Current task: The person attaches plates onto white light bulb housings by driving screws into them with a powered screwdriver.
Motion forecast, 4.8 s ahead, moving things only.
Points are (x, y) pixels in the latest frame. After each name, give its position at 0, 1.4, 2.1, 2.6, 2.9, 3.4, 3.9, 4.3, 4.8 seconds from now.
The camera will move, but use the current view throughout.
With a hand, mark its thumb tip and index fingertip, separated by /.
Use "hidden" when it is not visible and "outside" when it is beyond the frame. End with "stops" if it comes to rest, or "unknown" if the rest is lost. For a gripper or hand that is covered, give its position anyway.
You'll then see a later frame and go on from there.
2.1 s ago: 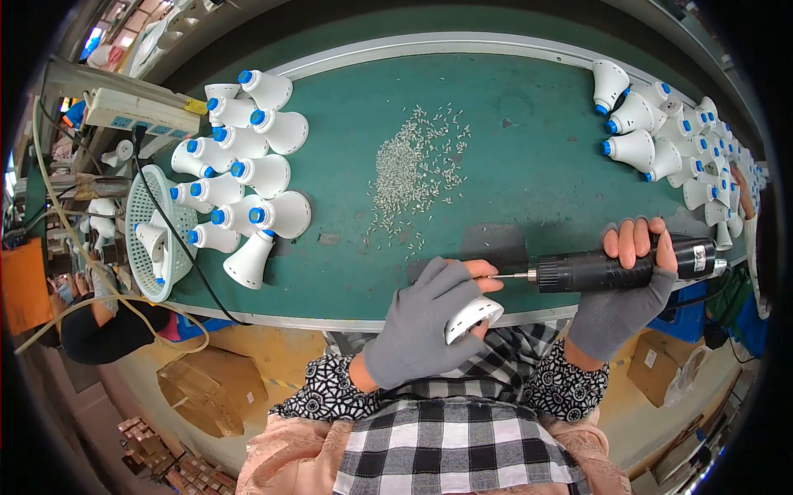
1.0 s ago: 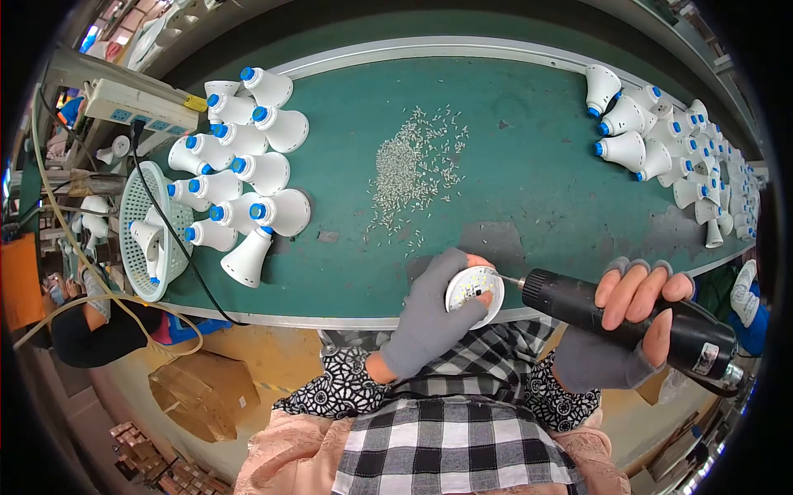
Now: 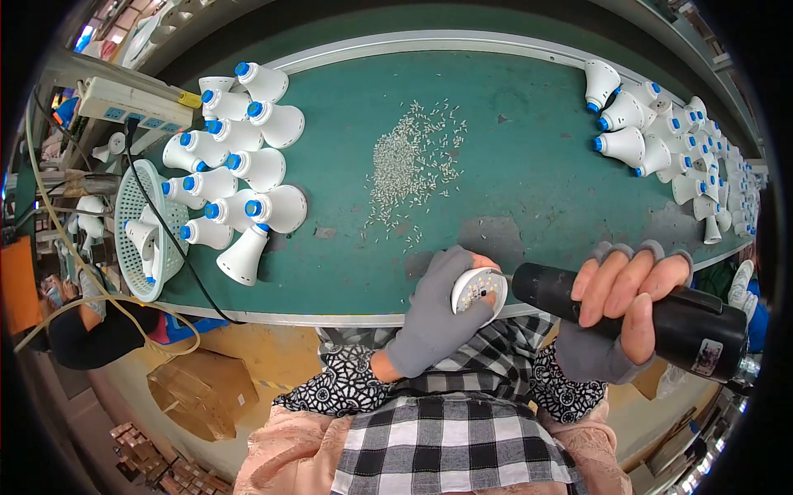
black electric screwdriver: (632, 314) (625, 270) (604, 240) (618, 263) (616, 264) (616, 262) (625, 329) (616, 354) (611, 348)
white bulb housing with blue cap: (477, 293) (449, 286) (453, 292) (470, 309) (468, 309) (468, 311) (458, 292) (464, 294) (467, 297)
left hand: (489, 296)/(487, 270) (478, 302)/(465, 266) (475, 308)/(472, 265) (478, 322)/(493, 276) (475, 320)/(490, 273) (473, 319)/(491, 276) (482, 299)/(468, 270) (488, 303)/(472, 270) (487, 304)/(471, 272)
right hand: (642, 305)/(657, 282) (651, 251)/(652, 232) (639, 217)/(627, 219) (663, 241)/(654, 225) (661, 241)/(651, 224) (660, 243)/(653, 220) (674, 329)/(676, 301) (644, 370)/(660, 334) (634, 362)/(651, 329)

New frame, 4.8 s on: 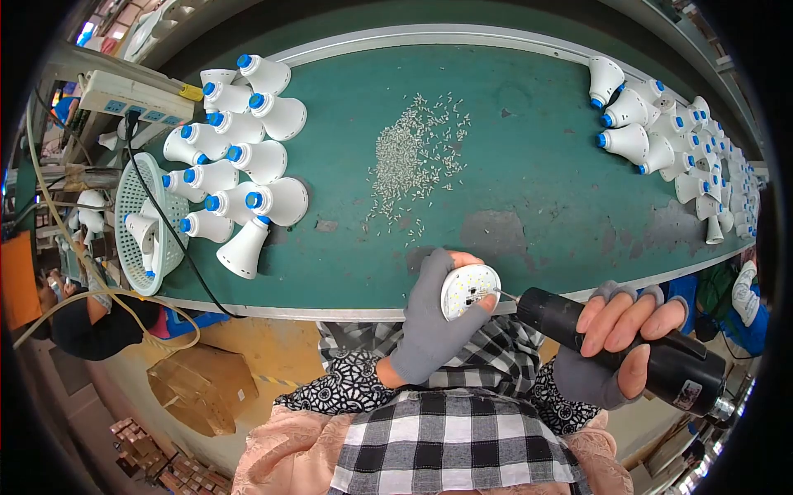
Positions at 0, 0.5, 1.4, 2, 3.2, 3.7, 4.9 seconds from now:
black electric screwdriver: (617, 344) (631, 340) (560, 269) (599, 241) (625, 273) stops
white bulb housing with blue cap: (470, 292) (471, 293) (450, 288) (404, 282) (461, 318) stops
left hand: (490, 299)/(474, 267) (491, 300)/(477, 267) (459, 280)/(459, 256) (398, 275)/(425, 269) (480, 331)/(495, 290) stops
right hand: (640, 359)/(656, 326) (614, 359)/(650, 299) (550, 258)/(554, 228) (628, 215)/(623, 210) (679, 250)/(670, 227) (679, 251)/(669, 226) (673, 266)/(666, 233)

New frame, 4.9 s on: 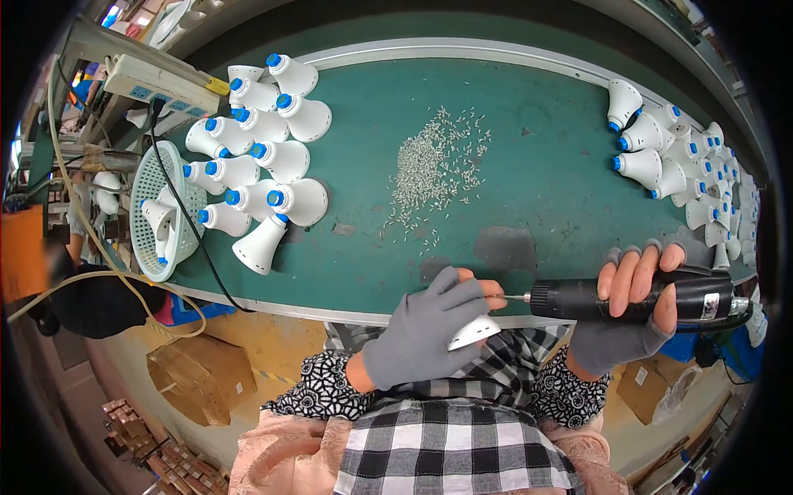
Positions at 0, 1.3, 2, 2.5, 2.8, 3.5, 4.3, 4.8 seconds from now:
black electric screwdriver: (629, 298) (633, 288) (632, 319) (626, 346) (617, 352) (613, 352) (619, 331) (654, 301)
white bulb housing with blue cap: (472, 330) (482, 309) (483, 307) (482, 305) (482, 302) (482, 302) (483, 300) (473, 295)
left hand: (482, 338)/(501, 306) (498, 314)/(499, 290) (497, 311)/(499, 288) (497, 308)/(498, 285) (497, 305)/(497, 282) (498, 304)/(497, 282) (494, 304)/(496, 276) (488, 285)/(493, 273)
right hand: (675, 290)/(671, 258) (679, 254)/(667, 238) (677, 302)/(678, 272) (671, 346)/(681, 310) (660, 363)/(676, 327) (654, 363)/(673, 324) (638, 337)/(660, 298) (694, 287)/(698, 253)

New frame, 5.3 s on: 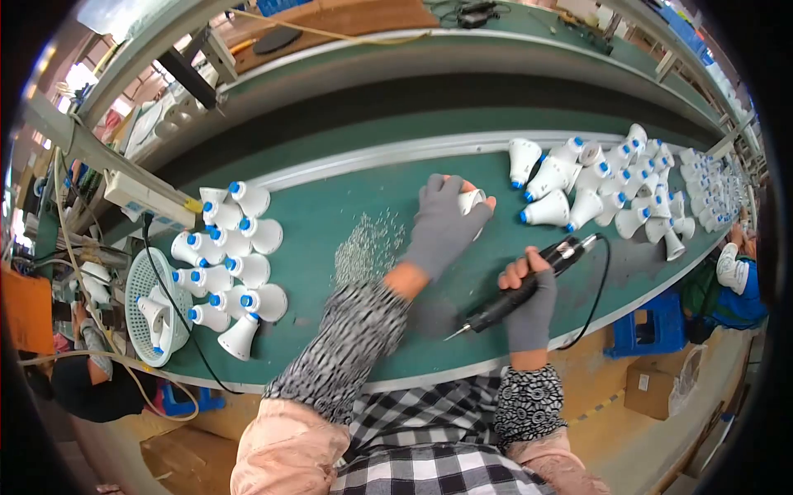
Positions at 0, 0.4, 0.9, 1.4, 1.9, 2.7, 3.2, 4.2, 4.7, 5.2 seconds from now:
black electric screwdriver: (527, 285) (528, 262) (530, 265) (474, 333) (448, 345) (479, 277) (476, 274) (491, 276) (501, 296) (502, 298)
white bulb housing with blue cap: (471, 205) (506, 180) stops
white bulb housing with blue cap: (252, 198) (252, 198) (256, 180) (428, 334) (402, 346) (385, 368) (379, 360) (382, 354) (393, 365) (392, 369)
left hand: (490, 206)/(471, 195) (434, 187)/(426, 151) (253, 192)/(249, 169) (419, 365)/(406, 307) (413, 357)/(402, 317) (398, 374)/(401, 352) (395, 367)/(394, 341) (399, 362)/(394, 330) (408, 374)/(404, 334) (407, 379)/(406, 337)
right hand: (536, 254)/(533, 251) (543, 231)/(538, 236) (549, 238)/(543, 244) (445, 341)/(442, 307) (417, 353)/(423, 322) (490, 254)/(490, 247) (492, 248)/(489, 248) (515, 245)/(508, 251) (527, 258)/(520, 262) (529, 260)/(523, 262)

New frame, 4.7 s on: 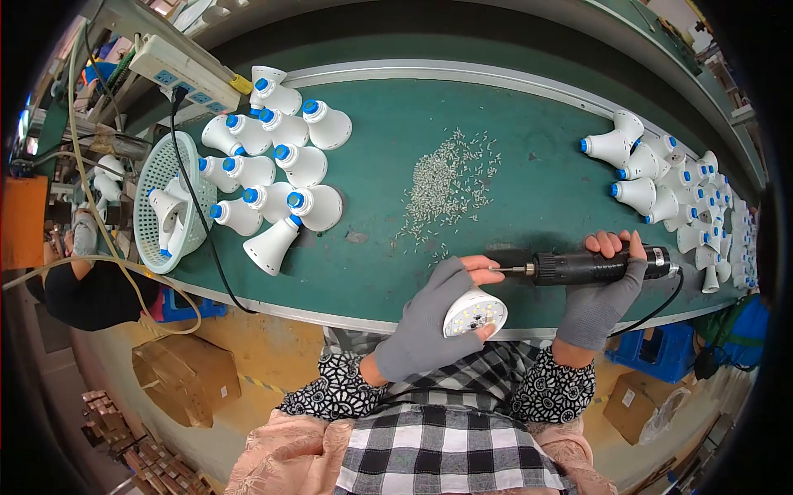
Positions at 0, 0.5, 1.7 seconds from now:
black electric screwdriver: (601, 266) (602, 268) (617, 277)
right hand: (638, 236)/(628, 237) (640, 239)/(632, 238) (659, 257)/(654, 241)

